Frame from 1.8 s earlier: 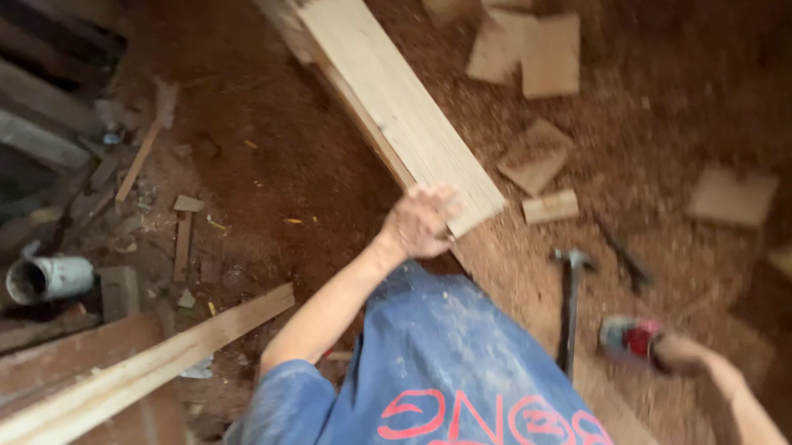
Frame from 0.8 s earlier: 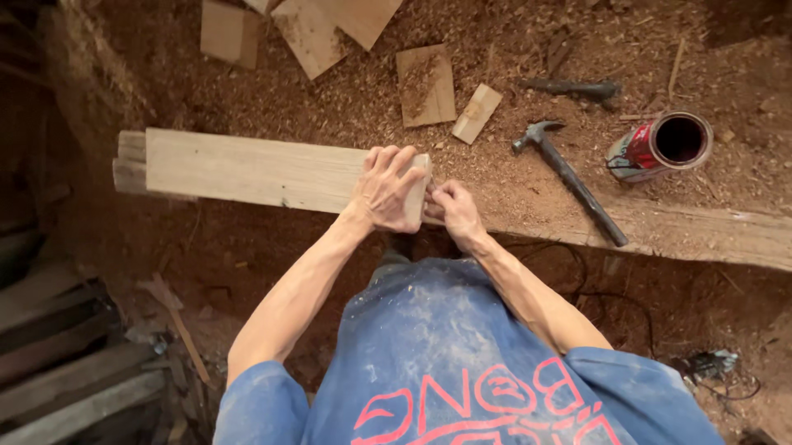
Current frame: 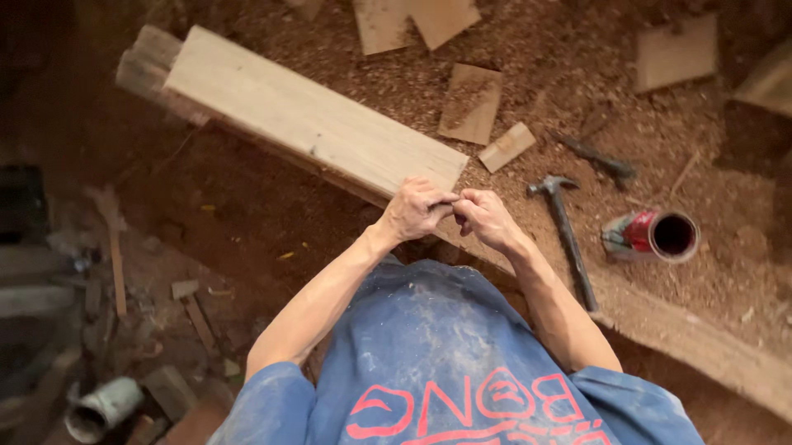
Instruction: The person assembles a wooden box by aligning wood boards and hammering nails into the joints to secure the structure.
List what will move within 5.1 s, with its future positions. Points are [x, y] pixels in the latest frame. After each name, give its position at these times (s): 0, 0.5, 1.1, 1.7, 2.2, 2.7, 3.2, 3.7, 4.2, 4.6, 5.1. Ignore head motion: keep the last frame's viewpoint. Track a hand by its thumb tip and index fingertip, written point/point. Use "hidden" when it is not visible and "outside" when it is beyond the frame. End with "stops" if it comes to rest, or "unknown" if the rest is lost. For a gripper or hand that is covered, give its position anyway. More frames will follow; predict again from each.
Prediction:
long wooden box: [314, 121] [308, 117] [334, 156] [339, 168] [344, 162] [352, 155] [362, 159] [359, 159] [369, 170] [365, 170] [355, 170]
claw hammer: [568, 240] [557, 203] [531, 278] [535, 280] [555, 277] [520, 286] [503, 278] [496, 286] [479, 308] [485, 311] [538, 291]
metal nail: [453, 201] [441, 177] [459, 206] [453, 212] [453, 206] [461, 219] stops
left hand: [453, 209]/[456, 197] [439, 185]/[440, 179] [452, 211]/[450, 206] [447, 211]/[447, 208] [447, 207]/[446, 204] [454, 185]/[434, 142] [466, 174]/[451, 152] [464, 173]/[456, 155] [471, 180]/[460, 159] [470, 177]/[456, 156] [466, 177]/[453, 157]
right hand: [458, 202]/[456, 214] [557, 225]/[575, 212] [508, 271]/[502, 258] [494, 278]/[496, 257] [496, 273]/[502, 255] [479, 274]/[478, 258] [460, 267]/[460, 254] [459, 273]/[457, 259] [441, 290]/[440, 290] [451, 289]/[448, 280] [503, 284]/[503, 266]

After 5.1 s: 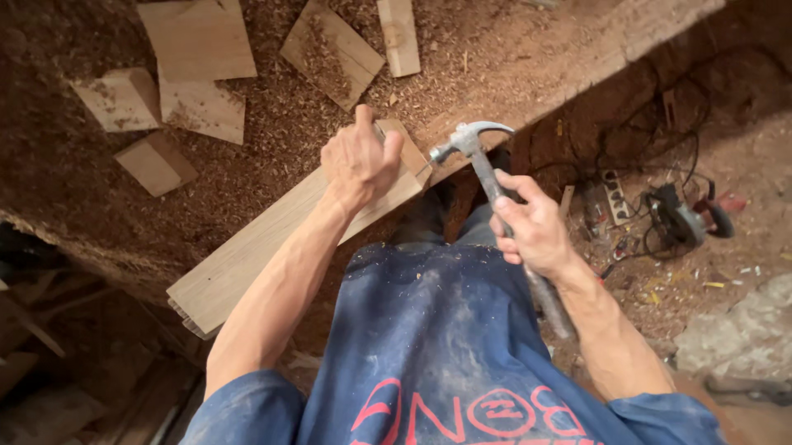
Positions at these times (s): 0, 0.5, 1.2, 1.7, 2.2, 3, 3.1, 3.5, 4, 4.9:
long wooden box: [295, 230] [283, 235] [282, 234] [283, 229] [297, 227] [310, 220] [307, 213] [307, 227] [306, 231] [277, 198]
claw hammer: [505, 216] [577, 180] [593, 183] [603, 179] [576, 179] [521, 228] [594, 181] [580, 181] [503, 225] [531, 150]
left hand: [388, 132]/[369, 119] [391, 137]/[369, 126] [388, 136]/[372, 135] [386, 133]/[370, 131] [380, 131]/[363, 131] [358, 130]/[356, 161] [360, 131]/[356, 154] [354, 130]/[354, 162] [358, 129]/[357, 161] [390, 152]/[385, 176]
right hand: [509, 196]/[506, 169] [550, 186]/[552, 158] [542, 196]/[544, 175] [592, 183]/[609, 157] [585, 190]/[591, 173] [519, 213]/[518, 195] [587, 179]/[590, 172] [567, 177]/[571, 163] [523, 198]/[529, 181] [508, 123]/[493, 103]

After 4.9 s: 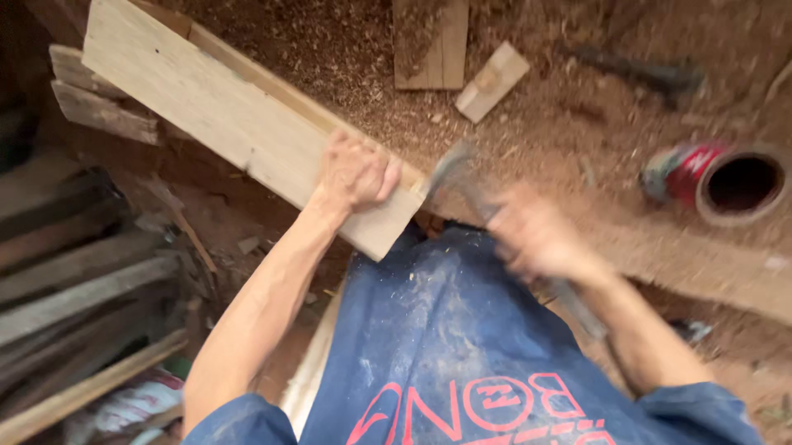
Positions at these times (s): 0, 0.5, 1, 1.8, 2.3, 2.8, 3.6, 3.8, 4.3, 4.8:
long wooden box: [254, 130] [273, 143] [306, 112] [319, 105] [289, 103] [283, 93] [267, 97] [256, 92] [260, 101] [252, 100]
claw hammer: [510, 235] [478, 240] [484, 174] stops
left hand: [394, 163]/[371, 178] [396, 173]/[369, 187] [312, 130]/[313, 146] [329, 119]/[345, 137] [306, 120]/[326, 133] [331, 124]/[298, 145] [405, 155]/[385, 142] [406, 155]/[385, 142] [410, 156]/[393, 150] [475, 178]/[476, 169]
right hand: [511, 207]/[504, 184] [489, 218]/[482, 199] [543, 150]/[556, 125] [558, 121]/[571, 112] [614, 163]/[618, 161] [663, 171]/[672, 155] [671, 163]/[674, 149] [660, 169]/[668, 156] [747, 128]/[753, 115] [485, 156]/[495, 166]

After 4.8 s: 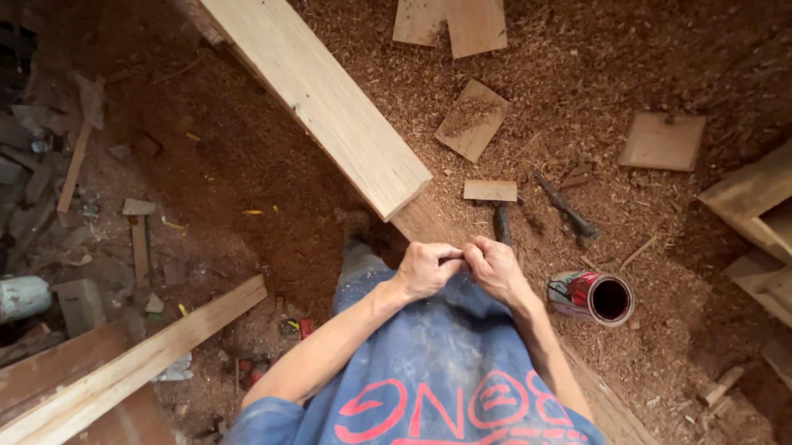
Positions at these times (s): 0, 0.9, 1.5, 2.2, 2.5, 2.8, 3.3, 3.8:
long wooden box: [319, 96] [319, 103] [321, 104] [317, 103] [321, 97] [304, 92] [322, 93] [302, 102]
claw hammer: [502, 227] [501, 248] [505, 238] [468, 235] [499, 250] [489, 287] [529, 271] [509, 257]
small narrow wood block: [490, 190] [490, 190] [458, 158] [449, 147] stops
metal nail: [459, 255] [417, 173] [418, 176] [419, 183] [418, 186] [418, 186] hidden hidden
left hand: [463, 259]/[464, 253] [424, 180]/[424, 174] [426, 182]/[425, 179] [431, 183]/[423, 183] [431, 211]/[420, 170] [408, 218]/[410, 160] [400, 215]/[409, 171] [389, 194]/[385, 187]
right hand: [470, 246]/[470, 258] [496, 257]/[500, 260] [508, 240]/[510, 226] [478, 230]/[482, 203] [499, 239]/[501, 220] [479, 267]/[477, 258] [524, 280]/[532, 275] [558, 305]/[564, 309]

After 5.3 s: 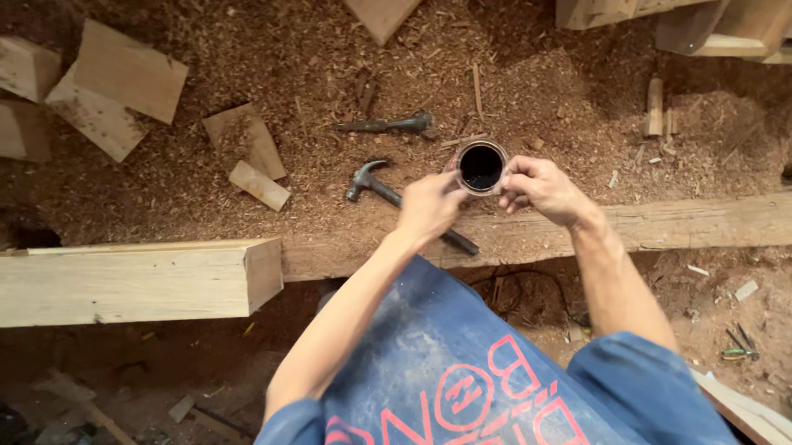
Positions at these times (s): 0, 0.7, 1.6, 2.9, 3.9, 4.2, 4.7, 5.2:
long wooden box: [136, 282] [136, 282] [62, 276] [119, 241] [78, 270] [63, 276] [65, 269] [65, 269]
red tin can: [480, 168] [465, 174] [477, 165] stops
left hand: [461, 193]/[453, 171] [437, 191]/[425, 175] [251, 250]/[243, 248] [372, 245]/[368, 237] [208, 252]/[197, 252] [206, 253]/[196, 253] [225, 249]/[220, 248] [328, 236]/[328, 231]
right hand: [505, 180]/[503, 188] [471, 189]/[469, 188] [473, 194]/[477, 185] [454, 195]/[449, 197] [473, 183]/[476, 178] [460, 197]/[461, 186] [457, 172]/[455, 165] [366, 223]/[367, 214]

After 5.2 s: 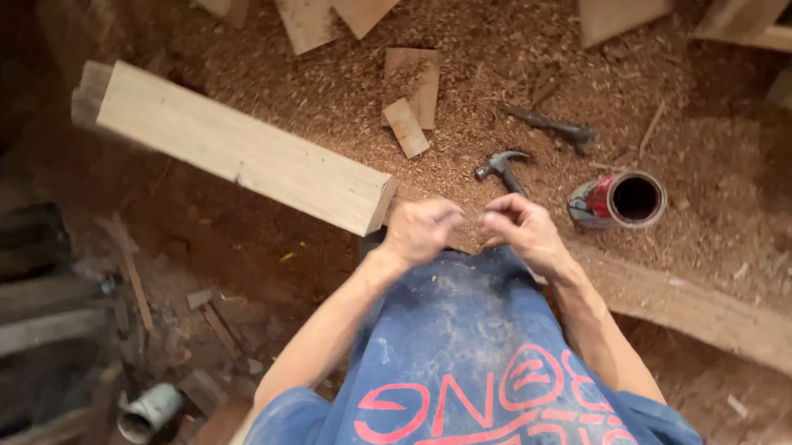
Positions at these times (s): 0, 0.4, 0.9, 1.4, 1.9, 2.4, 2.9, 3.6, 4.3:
long wooden box: [244, 148] [274, 174] [288, 208] [286, 212] [277, 215] [282, 220] [270, 213] [257, 207] [257, 210]
claw hammer: [512, 183] [548, 202] [509, 303] [493, 276] [479, 282] [503, 278] [496, 275] [546, 282] [554, 301]
metal nail: hidden [446, 168] [454, 192] [450, 203] [449, 204] [444, 208] [441, 210] [441, 210] hidden
left hand: [460, 218]/[460, 213] [436, 171]/[441, 163] [431, 198]/[426, 201] [430, 206]/[422, 207] [428, 207]/[420, 207] [423, 211]/[417, 212] [422, 234]/[373, 209] [412, 232]/[368, 211] [402, 201]/[377, 209]
right hand: [492, 221]/[493, 213] [545, 204]/[558, 192] [502, 283]/[500, 271] [488, 263]/[492, 243] [494, 257]/[497, 240] [491, 257]/[491, 239] [493, 256]/[494, 238] [511, 266]/[519, 257] [521, 284]/[524, 277]

